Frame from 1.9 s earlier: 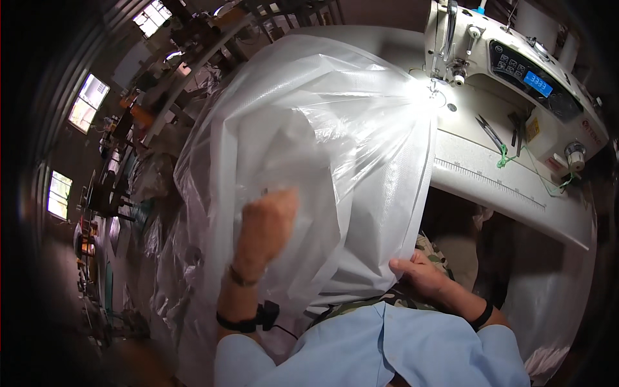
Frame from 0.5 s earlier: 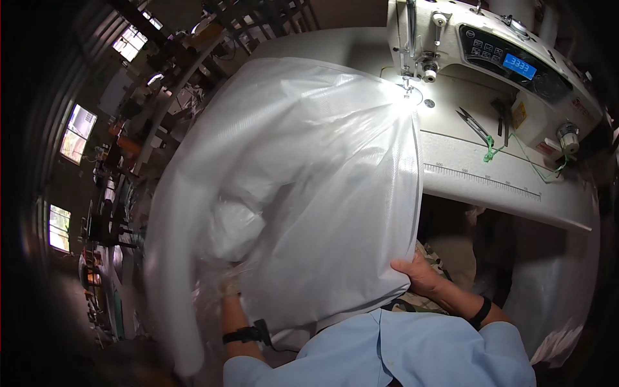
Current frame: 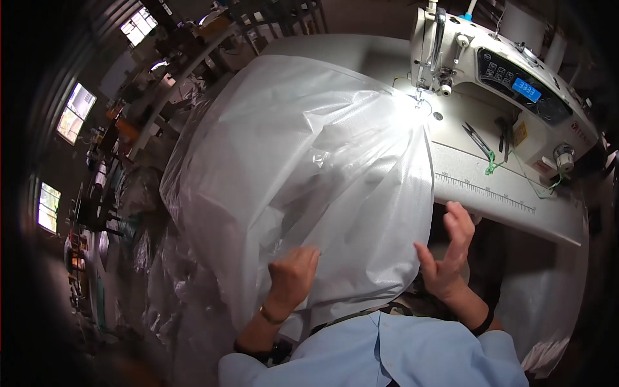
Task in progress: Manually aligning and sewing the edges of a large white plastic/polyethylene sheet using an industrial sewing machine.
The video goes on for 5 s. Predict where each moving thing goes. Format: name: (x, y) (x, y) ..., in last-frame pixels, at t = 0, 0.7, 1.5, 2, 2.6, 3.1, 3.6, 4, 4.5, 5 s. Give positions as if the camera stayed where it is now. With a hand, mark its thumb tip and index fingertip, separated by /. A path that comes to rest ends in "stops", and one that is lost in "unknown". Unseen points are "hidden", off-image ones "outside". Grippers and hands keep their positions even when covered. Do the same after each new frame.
large white plastic sheet: (300, 184) (291, 186) (313, 184) (317, 181) (314, 185) (313, 179) (306, 181) (293, 180) (289, 178) (296, 165)
left hand: (315, 256)/(314, 249) (317, 230)/(309, 239) (362, 270)/(354, 265) (297, 170)/(296, 139) (239, 78)/(252, 68) (285, 219)/(294, 212) (358, 211)/(373, 178) (340, 200)/(339, 163) (323, 204)/(325, 169) (319, 190)/(317, 190)
right hand: (412, 246)/(431, 219) (382, 231)/(378, 225) (390, 247)/(387, 248) (402, 249)/(405, 250) (389, 245)/(388, 248) (383, 245)/(380, 248) (385, 244)/(382, 247) (386, 245)/(384, 250) (385, 246)/(384, 250) (388, 246)/(389, 252)

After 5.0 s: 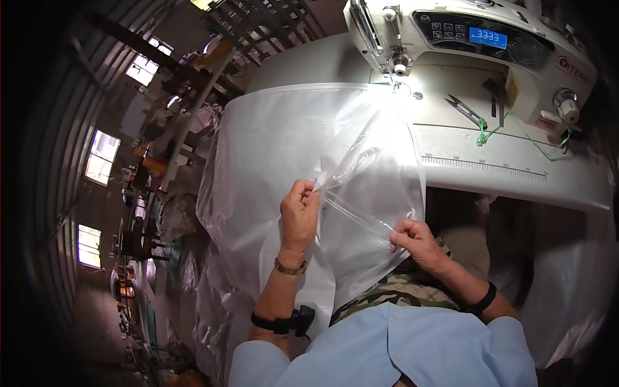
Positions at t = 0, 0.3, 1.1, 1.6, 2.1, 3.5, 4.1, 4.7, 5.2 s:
large white plastic sheet: (290, 174) (306, 189) (297, 158) (273, 156) (292, 172) (294, 178) (295, 177) (303, 172) (314, 150)
left hand: (316, 193)/(314, 192) (295, 178)/(292, 184) (340, 186)/(336, 195) (312, 167)/(326, 168) (359, 173)/(369, 177) (361, 199)/(359, 208) (373, 208)/(374, 216) (356, 191)/(361, 206) (336, 177)/(335, 183)
right hand: (390, 237)/(393, 243) (391, 237)/(393, 241) (396, 226)/(399, 218) (398, 104)/(399, 103) (406, 103)/(404, 100) (364, 237)/(376, 235) (362, 237)/(375, 236) (351, 244)/(358, 239) (360, 177)/(372, 144)

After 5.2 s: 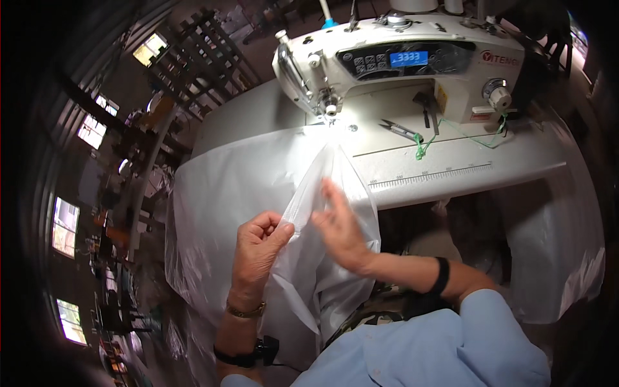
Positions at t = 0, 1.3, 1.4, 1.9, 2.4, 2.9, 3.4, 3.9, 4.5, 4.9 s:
large white plastic sheet: (266, 203) (251, 233) (253, 232) (252, 227) (233, 185) (242, 222) (249, 239) (249, 237) (248, 244) (245, 248)
left hand: (291, 224)/(292, 230) (332, 239)/(332, 242) (332, 240)/(332, 244) (322, 244)/(320, 247) (278, 221)/(276, 218) (303, 259)/(303, 255) (308, 254)/(305, 247) stops
right hand: (314, 218)/(318, 185) (339, 267)/(349, 266) (335, 273)/(347, 271) (328, 276)/(336, 271) (230, 256)/(226, 250) (330, 266)/(334, 260) (346, 152)/(342, 150) (348, 157)/(337, 154) (349, 175)/(331, 179) (338, 208)/(316, 213)

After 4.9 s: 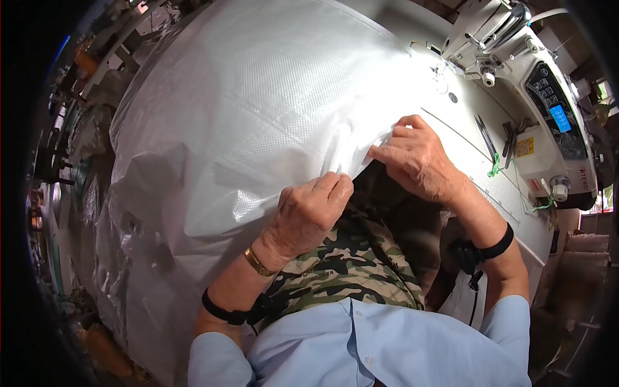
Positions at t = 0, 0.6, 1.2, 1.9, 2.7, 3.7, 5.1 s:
large white plastic sheet: (247, 135) (254, 137) (262, 143) (261, 146) (270, 133) (269, 130) (276, 100)
left hand: (338, 192)/(341, 186) (337, 196)/(342, 188) (346, 219)/(367, 183) (357, 190)/(359, 178) (342, 193)/(364, 169) (387, 214)/(394, 193) (414, 113)/(413, 116)
right hand: (393, 159)/(372, 149) (431, 105)/(427, 100) (428, 100)/(424, 94) (429, 97)/(427, 92) (430, 98)/(426, 94) (426, 110)/(433, 98) (431, 103)/(424, 97)

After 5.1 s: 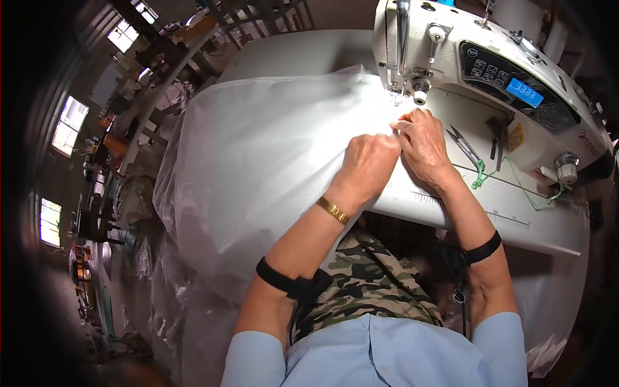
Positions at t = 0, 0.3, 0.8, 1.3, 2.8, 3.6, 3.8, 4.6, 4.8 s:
large white plastic sheet: (266, 174) (258, 176) (247, 200) (271, 218) (289, 215) (275, 237) (262, 240) (284, 239) (287, 231)
left hand: (384, 150)/(384, 153) (387, 144)/(388, 136) (306, 160)/(294, 132) (305, 157)/(293, 130) (234, 184)/(221, 183) (306, 272)/(293, 268) (303, 267)/(293, 262) (341, 291)/(338, 292) (338, 291)/(340, 294)
right hand: (401, 132)/(395, 128) (399, 129)/(399, 126) (382, 182)/(381, 178) (342, 293)/(331, 286) (369, 138)/(368, 133) (339, 318)/(342, 309) (355, 275)/(347, 253) (341, 319)/(348, 317) (342, 315)/(343, 313)

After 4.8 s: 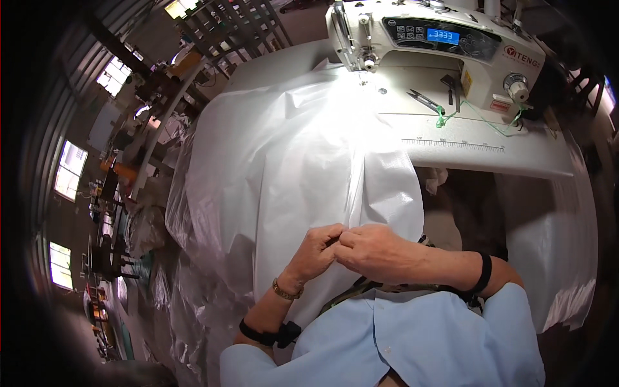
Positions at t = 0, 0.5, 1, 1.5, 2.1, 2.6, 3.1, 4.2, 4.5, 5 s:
large white plastic sheet: (290, 189) (294, 182) (283, 191) (268, 194) (268, 179) (254, 168) (251, 190) (259, 194) (261, 193) (271, 172)
left hand: (343, 241)/(346, 244) (343, 224)/(347, 230) (349, 219)/(350, 225) (353, 219)/(357, 225) (307, 215)/(307, 216) (305, 221)/(307, 220) (327, 231)/(327, 225) (320, 219)/(320, 212) (319, 220)/(321, 206) (366, 225)/(361, 226)
right hand: (350, 260)/(351, 257) (350, 270)/(347, 264) (413, 228)/(422, 228) (352, 253)/(358, 248) (360, 204)/(370, 178) (282, 240)/(280, 233) (349, 158)/(349, 151) (356, 149)/(355, 139) (354, 134)/(359, 120) (358, 121)/(370, 105)

